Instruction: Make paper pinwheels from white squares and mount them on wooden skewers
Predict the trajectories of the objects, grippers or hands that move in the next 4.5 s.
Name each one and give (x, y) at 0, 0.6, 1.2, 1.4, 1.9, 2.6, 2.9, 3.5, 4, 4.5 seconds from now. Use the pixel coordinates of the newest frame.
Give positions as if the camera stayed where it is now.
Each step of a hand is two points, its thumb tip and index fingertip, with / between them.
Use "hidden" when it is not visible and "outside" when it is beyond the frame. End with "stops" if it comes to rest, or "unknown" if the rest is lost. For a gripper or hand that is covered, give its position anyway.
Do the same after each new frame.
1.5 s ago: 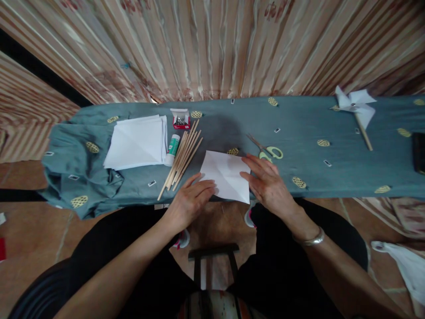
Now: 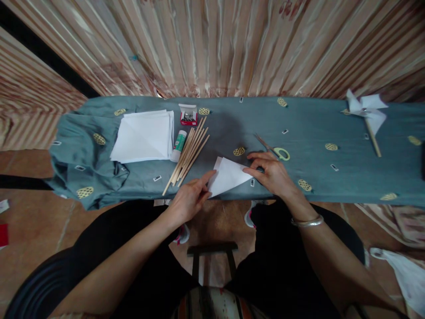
left hand: (207, 193)/(215, 175) (208, 192)/(217, 184) (207, 189)/(216, 183) (207, 189)/(215, 183) (218, 183)/(213, 184) (221, 177)/(217, 179) (221, 177)/(217, 178) (224, 184)/(223, 168) (225, 184)/(226, 171) (228, 192)/(229, 189)
right hand: (244, 168)/(249, 173) (241, 165)/(245, 169) (241, 164)/(245, 169) (240, 165)/(246, 168) (240, 165)/(246, 166) (240, 164)/(246, 166) (240, 164)/(244, 165) (241, 174)/(248, 154) (244, 189)/(229, 177) (242, 192)/(227, 181)

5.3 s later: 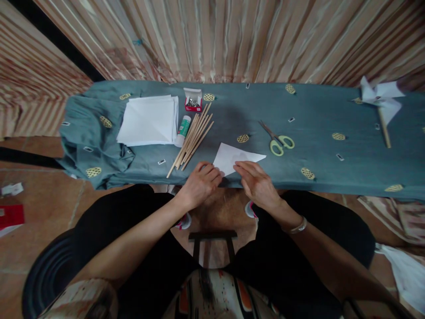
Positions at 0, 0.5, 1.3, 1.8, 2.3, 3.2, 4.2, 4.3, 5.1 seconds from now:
white paper square: (231, 159) (229, 160) (229, 160) (234, 163) (231, 149) (228, 143) (222, 115) (220, 116) (215, 112)
green-handled scissors: (276, 139) (276, 139) (276, 139) (276, 139) (276, 139) (276, 139) (274, 141) (273, 141) (244, 154)
left hand: (220, 179)/(221, 178) (198, 186)/(200, 189) (207, 173)/(221, 185) (225, 184)/(225, 187) (213, 167)/(215, 166) (222, 155)/(218, 149) (218, 134)/(213, 128) (215, 132)/(212, 127) (218, 129)/(211, 120)
right hand: (243, 177)/(230, 168) (243, 178)/(230, 168) (254, 156)/(249, 144) (254, 151)/(250, 135) (251, 152)/(243, 149) (259, 148)/(247, 146) (275, 148)/(278, 142) (274, 148)/(277, 143) (245, 153)/(244, 149)

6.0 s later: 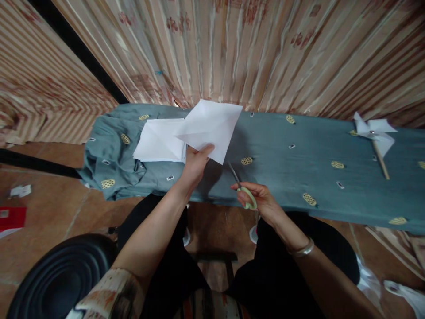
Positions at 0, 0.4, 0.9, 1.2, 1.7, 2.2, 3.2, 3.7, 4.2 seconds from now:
white paper square: (211, 128) (215, 129) (212, 127) (222, 131) (222, 133) (220, 136) (223, 138) (222, 137) hidden
left hand: (217, 146)/(211, 140) (222, 146)/(216, 141) (217, 144)/(213, 140) (224, 149)/(218, 138) (227, 155)/(221, 153) (227, 158)/(221, 161) (225, 161)/(220, 165) (224, 161)/(219, 165) unknown
right hand: (237, 193)/(232, 191) (232, 198)/(226, 197) (229, 199)/(225, 196) (231, 192)/(226, 192) (237, 187)/(230, 191) (240, 189)/(230, 192) (240, 190)/(231, 193) (239, 192)/(231, 194) (235, 193)/(229, 194)

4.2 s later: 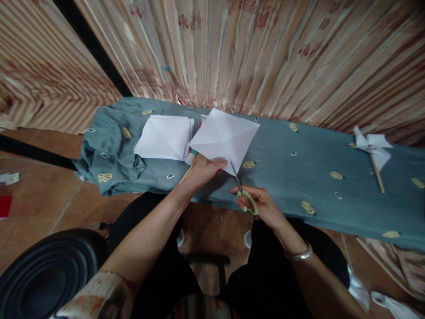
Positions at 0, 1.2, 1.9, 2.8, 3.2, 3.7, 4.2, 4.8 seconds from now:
white paper square: hidden (227, 142) (232, 145) (235, 148) stops

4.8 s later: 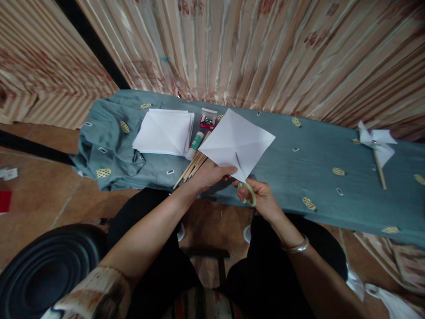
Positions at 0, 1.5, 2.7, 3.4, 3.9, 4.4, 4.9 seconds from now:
white paper square: (236, 144) (239, 153) (255, 139) (211, 125) (223, 130) (228, 133) (226, 133)
green-handled scissors: (243, 182) (289, 169) (285, 157) (249, 183) (246, 187) stops
left hand: (237, 169)/(231, 170) (228, 178)/(226, 167) (237, 153)/(237, 155) (221, 146)/(215, 145) (227, 153)/(219, 148) (228, 156)/(224, 149) (228, 156)/(223, 152)
right hand: (237, 187)/(234, 190) (288, 168)/(272, 169) (264, 157)/(267, 156) (249, 189)/(235, 188) (247, 198)/(231, 192) (242, 196)/(233, 194) (241, 196)/(232, 193)

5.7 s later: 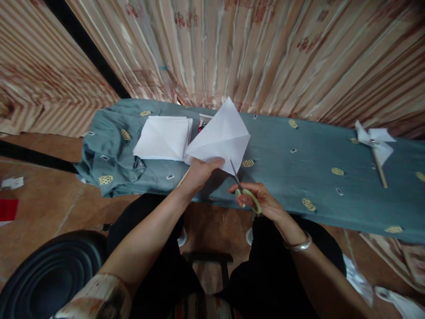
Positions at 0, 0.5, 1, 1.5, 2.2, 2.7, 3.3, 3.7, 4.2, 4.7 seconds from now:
white paper square: (222, 139) (221, 138) (221, 138) (220, 138) (222, 141) (224, 142) (227, 143) (227, 143) (229, 145) (230, 146)
right hand: (238, 197)/(230, 196) (235, 197)/(229, 195) (233, 199)/(229, 196) (232, 199)/(228, 196) (232, 198)/(229, 195) (231, 197)/(228, 195) stops

